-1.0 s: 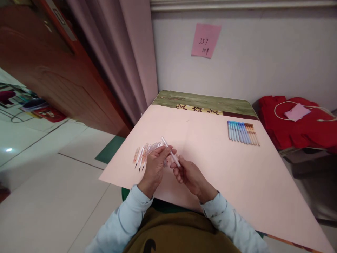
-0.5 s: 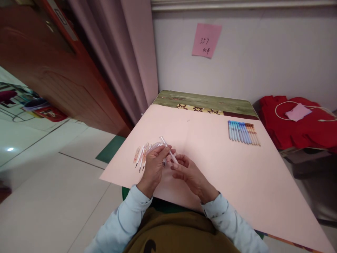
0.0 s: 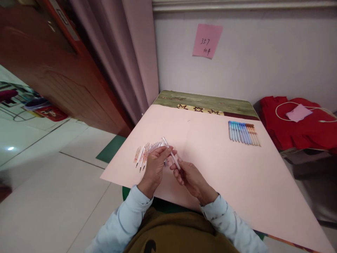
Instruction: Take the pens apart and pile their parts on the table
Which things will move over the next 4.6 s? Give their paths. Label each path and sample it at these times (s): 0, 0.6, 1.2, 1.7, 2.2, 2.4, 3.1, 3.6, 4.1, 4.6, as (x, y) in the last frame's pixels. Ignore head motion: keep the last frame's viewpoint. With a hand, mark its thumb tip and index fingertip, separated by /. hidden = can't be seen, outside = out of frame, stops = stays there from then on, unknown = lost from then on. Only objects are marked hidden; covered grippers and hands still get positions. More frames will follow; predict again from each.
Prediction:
pale pink pen: (171, 153) (184, 155) hidden hidden hidden hidden hidden hidden hidden hidden
pile of pink pen parts and refills: (145, 155) (145, 155) (145, 155) (145, 155) (145, 155) (157, 156) (161, 157) (161, 155) (162, 154) (160, 151)
left hand: (171, 148)/(173, 149) (155, 143)/(153, 145) (173, 160)/(172, 165) (160, 148)/(156, 156) (137, 149)/(137, 147) (142, 151)/(140, 147) (140, 151)/(142, 147) (146, 151)/(144, 145) (158, 158)/(157, 146) (153, 156)/(149, 141)
right hand: (177, 158)/(173, 166) (185, 156)/(182, 160) (173, 164)/(173, 170) (179, 153)/(176, 148) (172, 168)/(176, 150) (171, 167)/(174, 150) (181, 158)/(176, 155) (180, 158)/(176, 153) stops

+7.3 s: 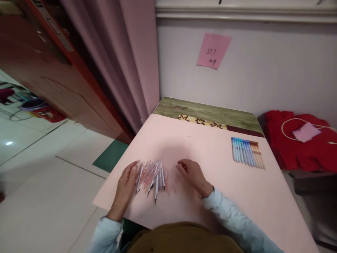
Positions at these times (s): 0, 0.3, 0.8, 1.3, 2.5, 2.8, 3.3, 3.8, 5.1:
blue pen: (234, 149) (234, 149) (233, 143) (206, 146) (186, 154) (186, 154) (186, 154) (184, 150) (184, 149)
left hand: (136, 167)/(137, 163) (143, 167)/(142, 163) (164, 160)/(163, 158) (184, 150)/(183, 150) (145, 166)/(138, 162) (160, 169)/(153, 160) (158, 171)/(156, 161) (152, 165)/(149, 156) (169, 136)/(171, 136)
right hand: (179, 163)/(178, 163) (228, 155)/(228, 157) (236, 150)/(236, 150) (213, 158)/(211, 161) (173, 175)/(179, 173) (162, 181)/(168, 187) (164, 184)/(175, 189) (186, 156)/(191, 155) (184, 150)/(182, 152)

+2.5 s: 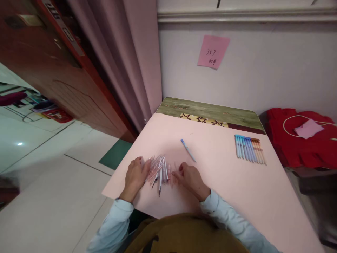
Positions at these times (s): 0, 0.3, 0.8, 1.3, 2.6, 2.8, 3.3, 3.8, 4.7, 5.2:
blue pen: (187, 150) (187, 150) (187, 150) (186, 146) (186, 145) (183, 142) (182, 144) (183, 138) stops
left hand: (149, 160)/(142, 157) (163, 164)/(157, 155) (162, 165)/(159, 156) (155, 160)/(153, 152) (172, 132)/(173, 132) (179, 133)/(180, 135) (182, 134)/(182, 138) stops
right hand: (176, 169)/(181, 167) (165, 174)/(170, 180) (167, 177)/(177, 182) (188, 152)/(192, 151) (185, 145)/(184, 147) (183, 143)/(182, 145) (183, 143)/(179, 148) (185, 137)/(181, 145) stops

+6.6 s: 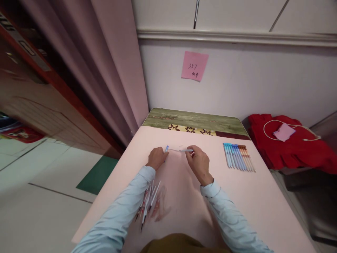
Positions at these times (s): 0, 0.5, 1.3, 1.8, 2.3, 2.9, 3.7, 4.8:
blue pen: (188, 150) (187, 162) (168, 155) stops
light blue pen: (225, 155) (225, 155) (226, 152) (210, 152) (173, 163) (174, 165) (174, 161) (169, 164)
blue pen grip section: (166, 148) (164, 149) (164, 149) (162, 148) (147, 149) (150, 150) (153, 151) (149, 151)
white pen refill: (175, 150) (166, 159) stops
left hand: (167, 153)/(164, 156) (160, 152)/(162, 154) (158, 151)/(160, 151) (163, 151)/(163, 152) (169, 151)/(166, 153) (156, 145)/(159, 144) (153, 153)/(154, 150) (171, 161)/(170, 161)
right hand: (188, 153)/(187, 151) (188, 161)/(186, 161) (229, 162)/(233, 163) (215, 165)/(213, 166) (179, 175)/(180, 178) (179, 174)/(180, 177) (178, 167)/(176, 167) (171, 174)/(171, 177)

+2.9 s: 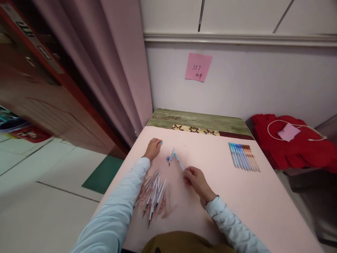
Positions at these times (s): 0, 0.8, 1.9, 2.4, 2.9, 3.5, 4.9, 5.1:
light blue pen: (180, 163) (180, 160) (176, 162) (177, 164) (186, 159) (187, 164) (165, 171) (164, 168)
light blue pen grip section: hidden hidden hidden hidden (156, 146) (165, 149) (161, 148) (161, 148)
left hand: (161, 144)/(163, 143) (158, 152)/(159, 149) (177, 159)/(176, 159) (176, 157)/(174, 156) (161, 149)/(158, 150) (163, 151)/(162, 154) (155, 158)/(152, 157) (155, 161)/(154, 158)
right hand: (185, 172)/(185, 175) (184, 165)/(181, 165) (178, 171)/(177, 175) (180, 167)/(179, 170) (184, 160)/(184, 160) (187, 164)/(189, 166) (175, 167)/(176, 167) (167, 172)/(168, 171)

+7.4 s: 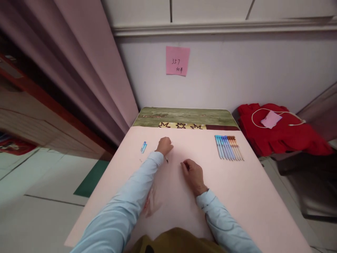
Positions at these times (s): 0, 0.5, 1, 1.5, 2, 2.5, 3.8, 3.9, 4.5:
light blue pen: (154, 169) (154, 169) (154, 169) (154, 169) (154, 169) hidden hidden (139, 159) (139, 159)
sky blue pen: (218, 147) (218, 147) (218, 147) (218, 147) (218, 147) (218, 147) (201, 143) (183, 152) (163, 166)
white pen refill: (166, 159) (166, 159) (166, 159) (166, 159) (163, 153) hidden hidden hidden hidden
left hand: (170, 146)/(171, 145) (140, 162)/(143, 160) (156, 152)/(156, 153) (163, 154)/(164, 152) (149, 167)/(152, 167) (144, 161)/(143, 160) (154, 159)/(155, 160) (161, 157)/(163, 159) (159, 150)/(163, 152)
right hand: (184, 163)/(183, 165) (183, 165)/(183, 167) (183, 165)/(183, 167) (183, 164)/(183, 166) (165, 159)/(168, 158) (156, 158)/(158, 159) (205, 158)/(205, 159) (191, 166)/(190, 168) (165, 177)/(164, 184)

